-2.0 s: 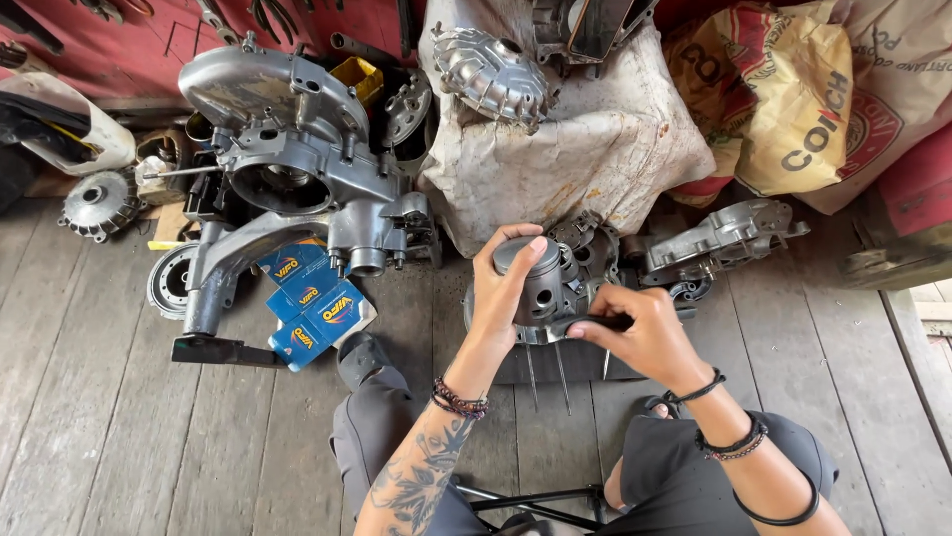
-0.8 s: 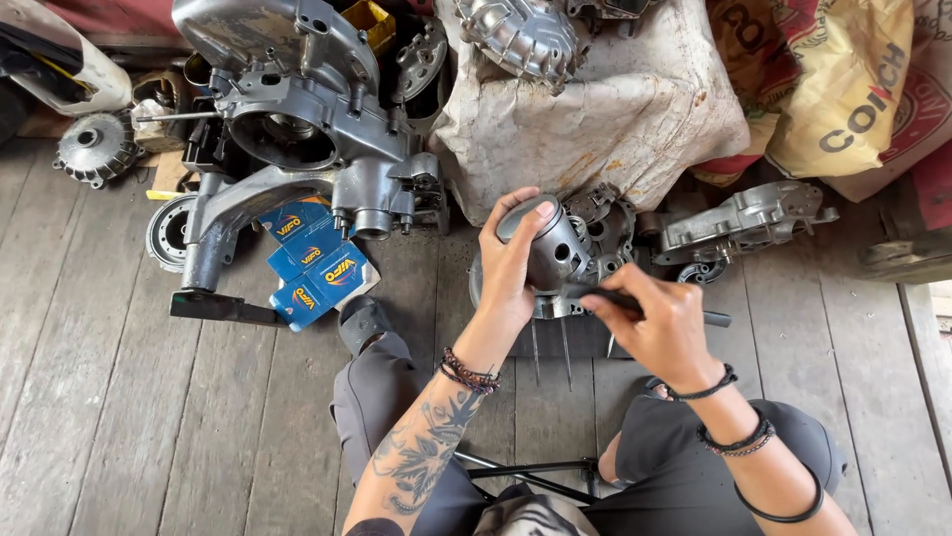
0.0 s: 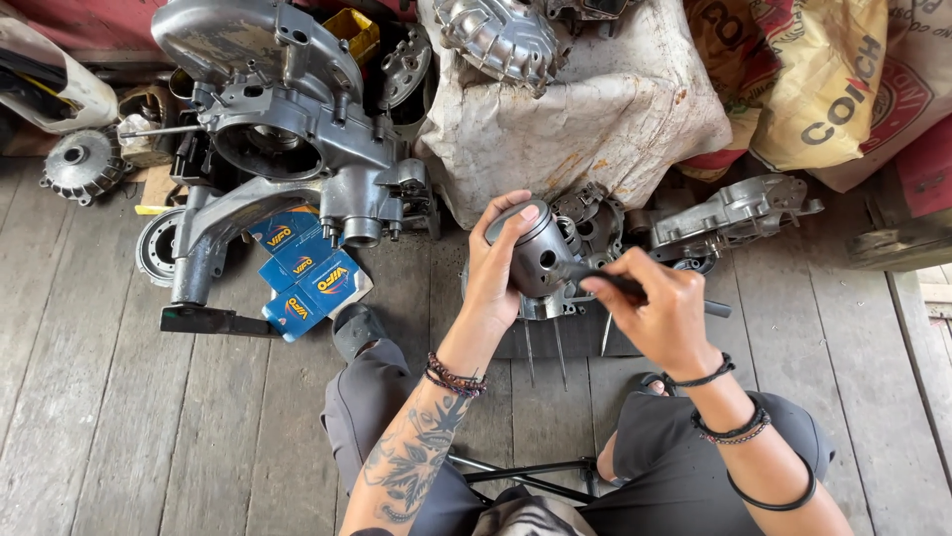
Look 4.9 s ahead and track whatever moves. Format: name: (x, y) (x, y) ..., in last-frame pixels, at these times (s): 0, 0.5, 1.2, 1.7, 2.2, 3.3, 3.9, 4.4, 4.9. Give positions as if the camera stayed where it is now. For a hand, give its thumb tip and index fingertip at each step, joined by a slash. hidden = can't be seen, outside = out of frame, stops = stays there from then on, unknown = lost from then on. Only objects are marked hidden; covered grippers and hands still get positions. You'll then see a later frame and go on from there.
silver metal piston: (535, 249) (562, 248) (590, 233) (572, 241) (586, 250) (579, 254) (576, 258) (580, 267) (574, 260)
black-handled wire brush: (628, 286) (652, 269) (666, 257) (666, 262) (649, 301) (639, 323) (643, 322) (670, 298) (675, 293)
left hand: (536, 209)/(531, 195) (563, 209)/(559, 199) (546, 212)/(588, 214) (512, 206)/(561, 191) (481, 206)/(586, 189) (586, 292)/(584, 199) (583, 299)/(583, 208) (581, 299)/(591, 220) (576, 282)/(582, 220)
right hand: (587, 278)/(609, 277) (615, 259)/(631, 259) (669, 236)/(664, 236) (655, 260)/(654, 252) (622, 289)/(628, 283) (614, 308)/(621, 308) (615, 306)/(624, 307) (686, 254)/(647, 250) (700, 247)/(665, 252)

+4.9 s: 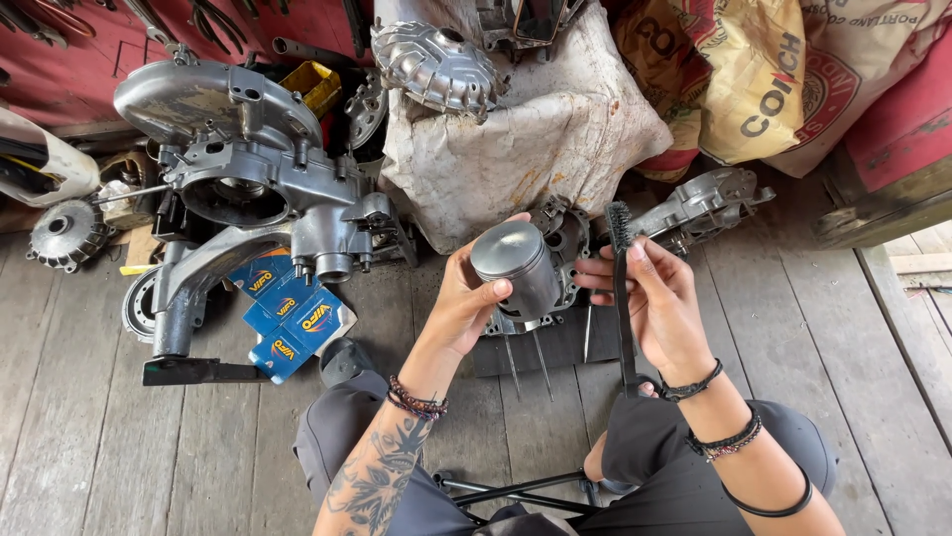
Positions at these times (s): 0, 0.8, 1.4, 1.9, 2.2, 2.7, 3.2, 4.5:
black-handled wire brush: (622, 292) (595, 306) (580, 329) (592, 309) (591, 312) (596, 307) (582, 332) (593, 322)
left hand: (517, 289)/(523, 233) (525, 276)/(520, 231) (523, 272)/(520, 230) (511, 270)/(525, 212) (505, 265)/(528, 228) (512, 272)/(522, 240) (507, 275)/(526, 233) (515, 288)/(532, 235)
right hand: (638, 247)/(609, 255) (563, 292)/(579, 291) (547, 313)/(565, 314) (568, 292)/(584, 297) (567, 295)/(583, 297) (569, 292)/(584, 293) (549, 319)/(561, 320) (562, 306)/(578, 308)

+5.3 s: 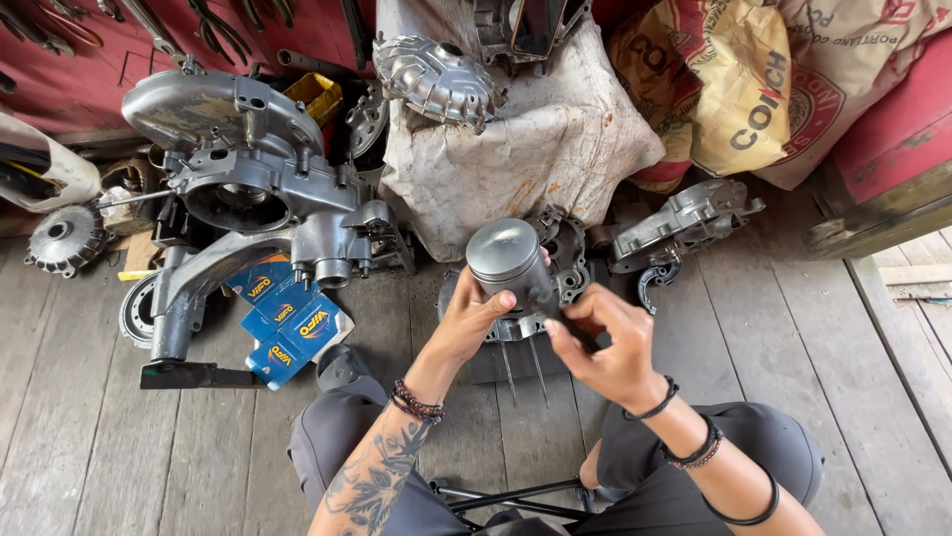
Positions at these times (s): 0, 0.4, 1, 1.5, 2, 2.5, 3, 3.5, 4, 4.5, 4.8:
silver metal piston: (510, 265) (517, 272) (514, 281) (521, 281) (527, 286) (521, 296) (521, 287) (515, 283) (514, 281) (510, 290) (511, 289)
black-handled wire brush: (580, 333) (597, 318) (590, 325) (589, 333) (634, 292) (610, 301) (580, 325) (569, 331) (585, 322) (551, 353) (558, 348)
left hand: (520, 295)/(524, 241) (532, 316)/(527, 252) (535, 319)/(535, 252) (533, 322)/(532, 257) (514, 301)/(511, 260) (506, 300)/(507, 261) (496, 284)/(513, 264) (491, 274)/(513, 261) (490, 272)/(510, 257) (494, 279)/(533, 276) (496, 278)/(533, 271)
right hand: (550, 315)/(568, 319) (568, 298)/(587, 305) (564, 305)/(580, 313) (558, 315)/(577, 322) (595, 275)/(601, 276) (586, 284)/(588, 276) (565, 320)/(569, 306) (558, 335)/(559, 320) (560, 318)/(569, 306) (537, 354)/(543, 341) (542, 352)/(547, 336)

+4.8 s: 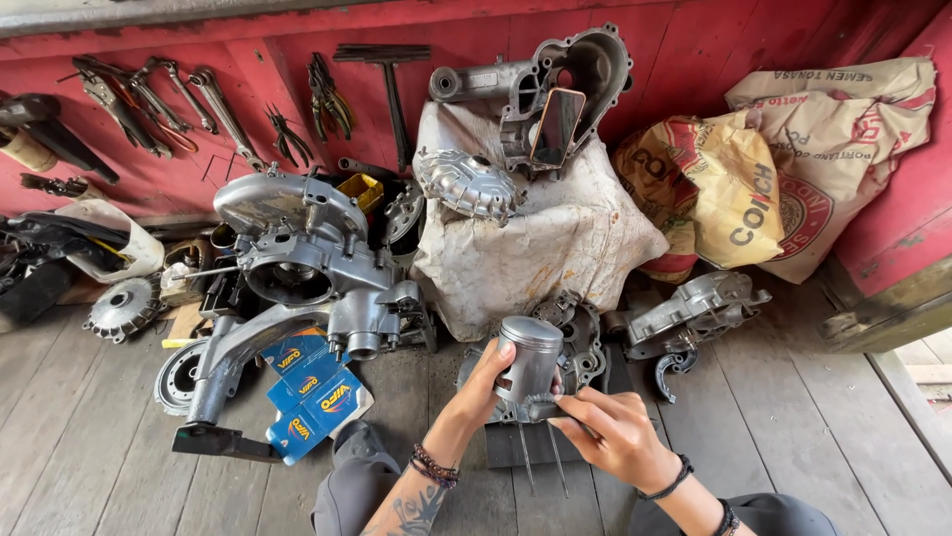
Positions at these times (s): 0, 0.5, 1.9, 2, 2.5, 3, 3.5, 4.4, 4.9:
black-handled wire brush: (571, 414) (588, 390) (577, 411) (598, 393) (586, 408) (581, 413) (595, 394) (583, 417) (584, 410)
left hand: (515, 348)/(548, 344) (509, 340)/(528, 330) (514, 350)/(544, 337) (509, 349)/(529, 339) (515, 349)/(550, 340) (514, 348)/(551, 343) (513, 350)/(538, 339) (516, 351)/(552, 344) (515, 351)/(545, 340)
right hand: (556, 417)/(561, 402) (568, 389)/(575, 381) (557, 416)/(563, 400) (574, 391)/(585, 382) (563, 410)/(571, 400) (560, 415)/(567, 403) (578, 392)/(587, 385) (561, 417)/(569, 404) (565, 411)/(574, 400)

